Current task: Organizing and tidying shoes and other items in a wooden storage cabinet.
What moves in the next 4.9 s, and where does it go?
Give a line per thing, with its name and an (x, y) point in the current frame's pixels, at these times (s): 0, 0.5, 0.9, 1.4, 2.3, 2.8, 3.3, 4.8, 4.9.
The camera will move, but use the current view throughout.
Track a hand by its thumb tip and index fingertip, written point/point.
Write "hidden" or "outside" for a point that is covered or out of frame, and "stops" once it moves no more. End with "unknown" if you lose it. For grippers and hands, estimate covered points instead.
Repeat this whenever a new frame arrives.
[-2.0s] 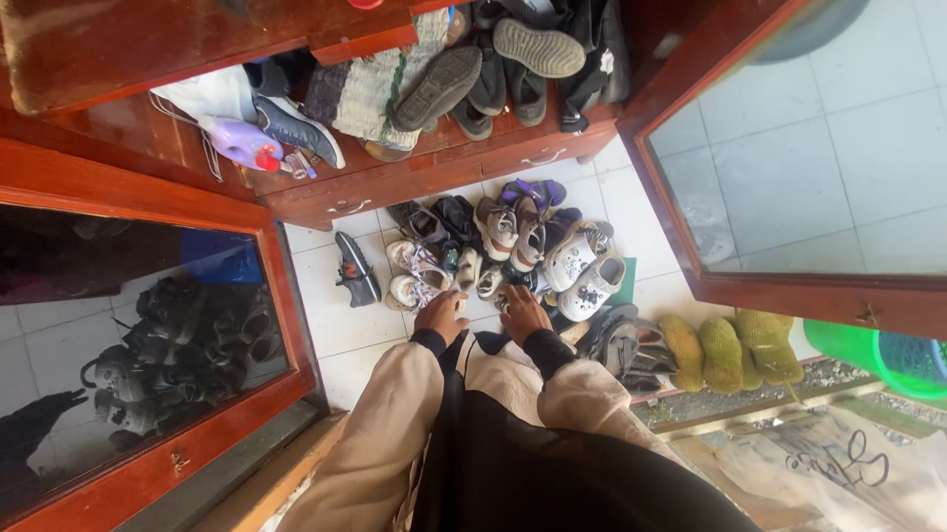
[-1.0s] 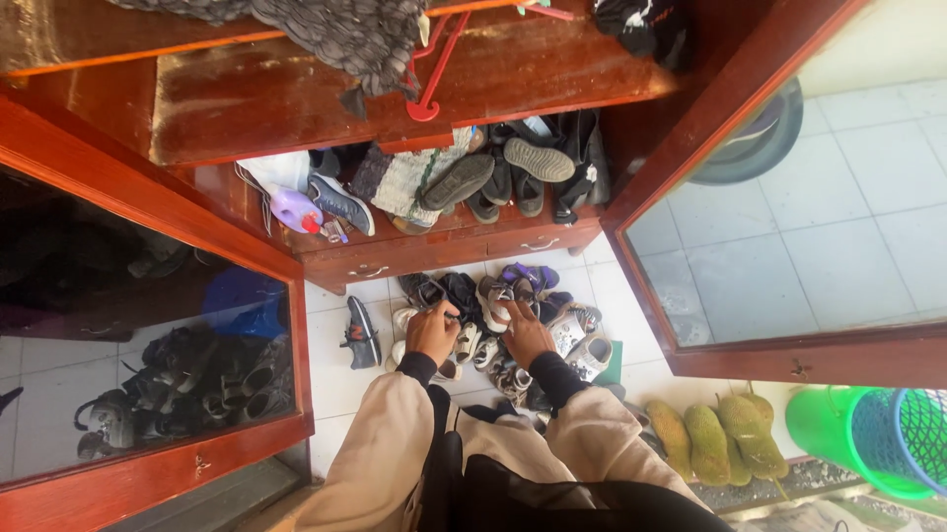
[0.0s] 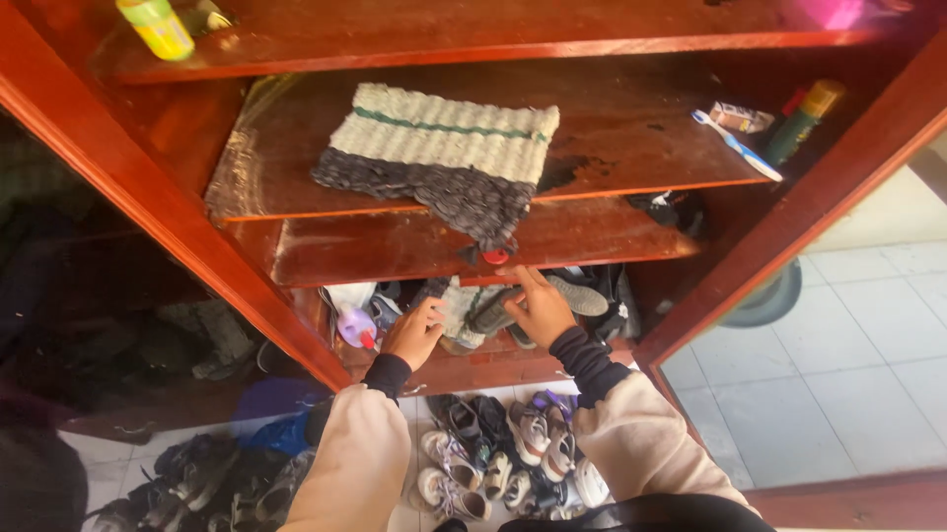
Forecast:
striped woven mat: (441, 155) (446, 155) (451, 157) (454, 148) (463, 151) stops
small yellow-green jar: (157, 27) (157, 27) (157, 27) (157, 27) (164, 50) (191, 70) (369, 85) (639, 168) (647, 167)
crumpled gold object: (209, 18) (209, 18) (209, 18) (209, 18) (209, 18) outside (443, 15) (726, 198) (738, 182)
blue and white toothbrush: (738, 146) (738, 146) (738, 146) (738, 146) (738, 146) (738, 146) (738, 146) (770, 109) (782, 99)
left hand: (438, 325)/(441, 303) (375, 253)/(372, 233) (381, 236)/(376, 220) (349, 210)/(343, 191) (196, 67)/(150, 62) (226, 95)/(175, 77) (391, 114)/(354, 87) (638, 193)/(624, 165) (645, 190)/(632, 161)
right hand: (506, 303)/(501, 271) (463, 240)/(474, 187) (443, 239)/(449, 174) (445, 187)/(443, 161) (241, 49)/(227, 31) (288, 2)/(286, 3) (482, 14)/(456, 11) (730, 195)/(741, 171) (735, 182)/(751, 155)

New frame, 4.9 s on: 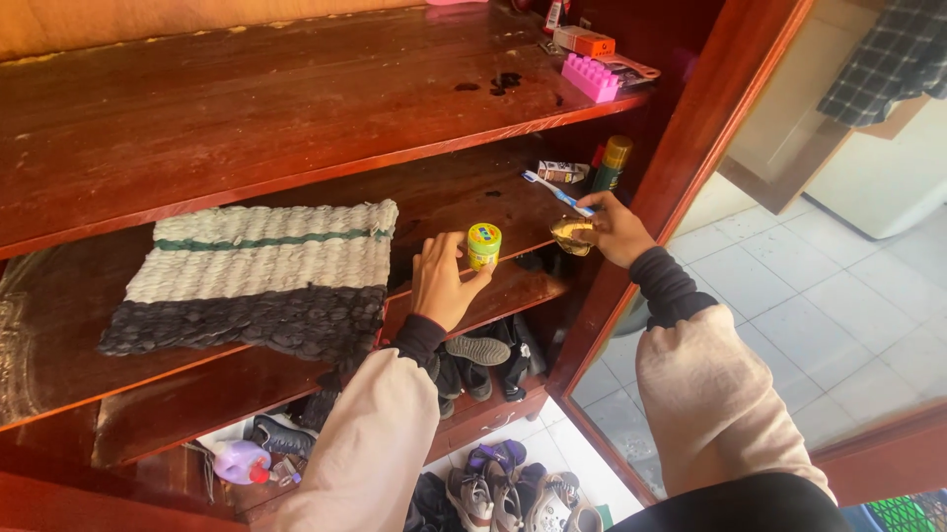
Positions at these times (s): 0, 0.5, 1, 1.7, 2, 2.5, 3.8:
small yellow-green jar: (484, 245) (532, 209) (507, 208) (563, 151) (555, 139) (576, 87) (567, 51)
crumpled gold object: (574, 236) (560, 207) (547, 201) (566, 205) stops
blue and white toothbrush: (559, 194) (576, 147) stops
pink toy block: (590, 78) (590, 78) (590, 78) (583, 81) (601, 52) (612, 70) (643, 54)
left hand: (490, 268)/(468, 242) (534, 231)/(513, 207) (512, 232)/(490, 212) (565, 182)/(546, 154) (558, 173)/(538, 141) (578, 117)/(555, 95) (564, 76)/(548, 49)
right hand: (574, 234)/(580, 205) (555, 215)/(556, 195) (560, 221)/(556, 201) (579, 93)/(605, 64) (613, 63)/(615, 37) (642, 68)/(644, 50) (637, 96)/(653, 73)

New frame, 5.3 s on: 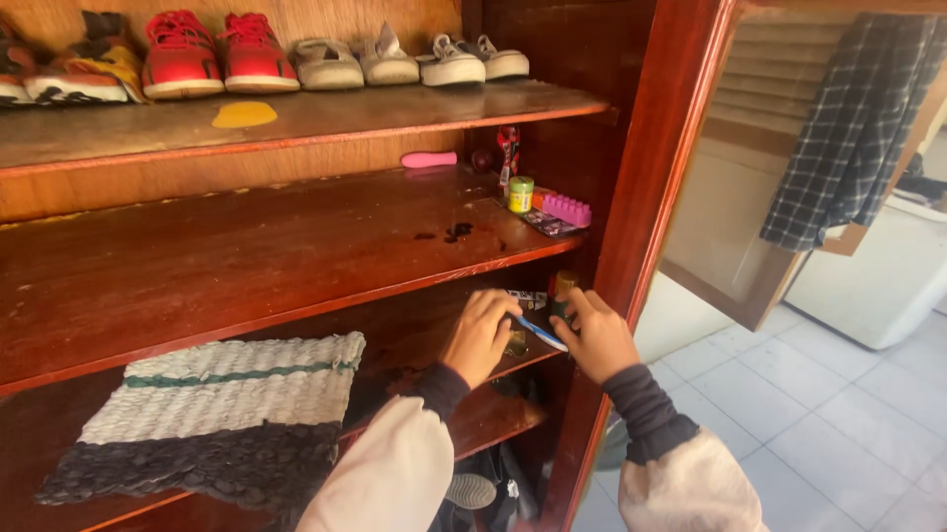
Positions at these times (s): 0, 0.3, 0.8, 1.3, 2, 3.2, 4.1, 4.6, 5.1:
blue and white toothbrush: (539, 331) (533, 329) (540, 308) stops
left hand: (506, 323)/(514, 313) (498, 372)/(507, 360) (456, 480)/(471, 417) outside outside outside outside outside outside
right hand: (553, 321)/(561, 302) (554, 356)/(561, 334) (573, 435)/(561, 391) outside/(565, 493) outside outside outside outside outside

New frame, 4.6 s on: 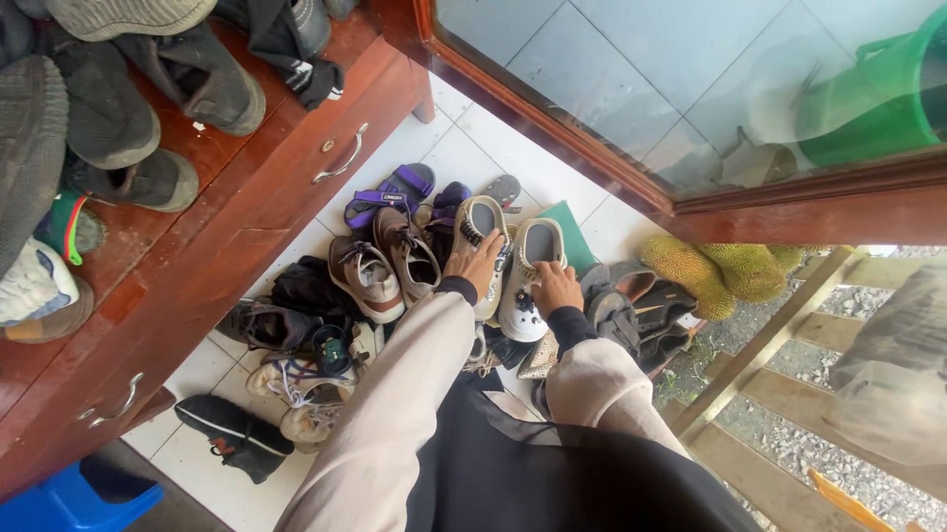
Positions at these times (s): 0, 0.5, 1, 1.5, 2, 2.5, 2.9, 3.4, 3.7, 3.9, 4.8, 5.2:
white clog with silver charms: (481, 254) (478, 280) (455, 313) (266, 395) outside hidden hidden hidden hidden hidden hidden hidden
white clog with black charms: (531, 279) (528, 294) (528, 327) (383, 499) hidden hidden hidden hidden hidden hidden hidden hidden
left hand: (481, 261)/(498, 234) (463, 281)/(470, 276) (423, 315)/(435, 305) (258, 527)/(295, 497) unknown
right hand: (534, 288)/(535, 263) (529, 304)/(535, 292) (471, 349)/(452, 293) (361, 470)/(370, 411) outside unknown

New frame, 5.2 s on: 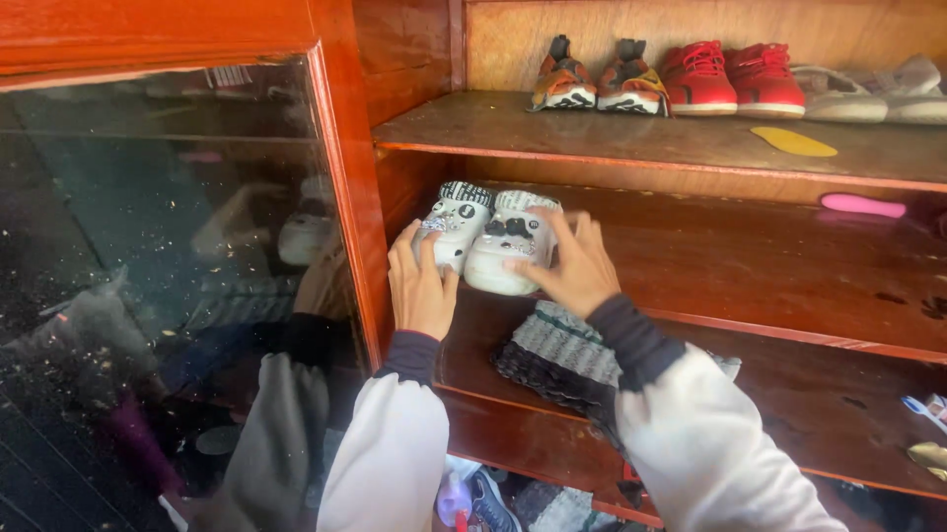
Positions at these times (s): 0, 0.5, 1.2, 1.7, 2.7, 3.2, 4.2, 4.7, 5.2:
white clog with silver charms: (451, 226) (437, 215) (433, 184) (440, 182) (450, 182) (460, 215) hidden hidden hidden
white clog with black charms: (512, 241) (501, 226) (491, 197) (495, 196) (503, 192) (494, 213) stops
left hand: (452, 266)/(438, 233) (442, 258)/(436, 224) (434, 211)/(438, 191) (440, 218)/(446, 196) (448, 227)/(448, 192) (461, 248)/(457, 224) outside outside outside
right hand: (508, 268)/(532, 209) (493, 277)/(503, 223) (488, 232)/(498, 191) (486, 228)/(499, 196) (491, 238)/(506, 190) (526, 305)/(542, 260) outside outside outside

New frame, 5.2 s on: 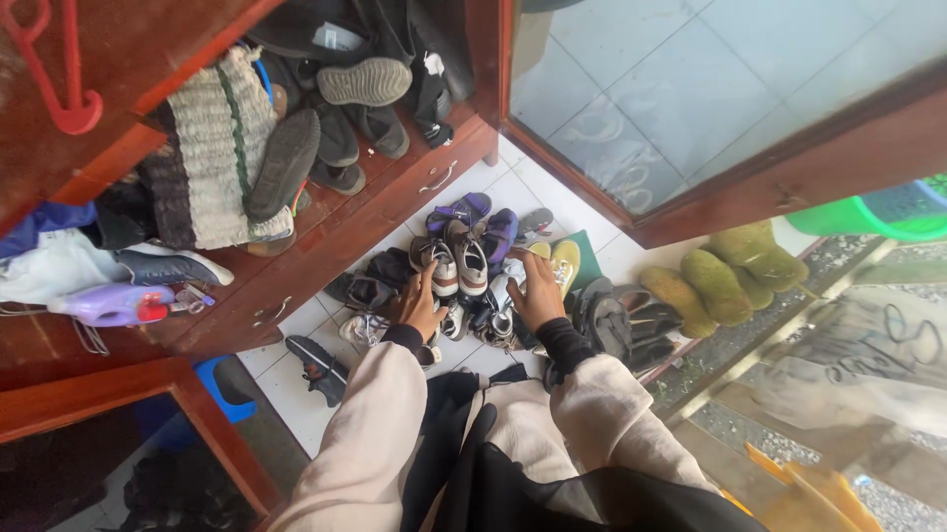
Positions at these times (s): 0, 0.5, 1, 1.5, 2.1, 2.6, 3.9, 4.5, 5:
brown sneaker with white sole: (436, 266) (436, 266) (426, 274) (434, 287) (440, 273) (414, 289) hidden outside hidden
brown sneaker with white sole: (468, 259) (468, 259) (460, 266) (466, 268) (489, 269) (495, 295) hidden outside hidden
left hand: (447, 313)/(434, 262) (450, 308)/(440, 274) (445, 298)/(443, 273) (433, 313)/(439, 300) (447, 330)/(458, 314) (442, 354)/(456, 327) unknown
right hand: (510, 282)/(512, 254) (480, 293)/(484, 267) (473, 302)/(471, 277) (474, 295)/(474, 292) (487, 323)/(489, 316) (480, 348)/(469, 325) unknown

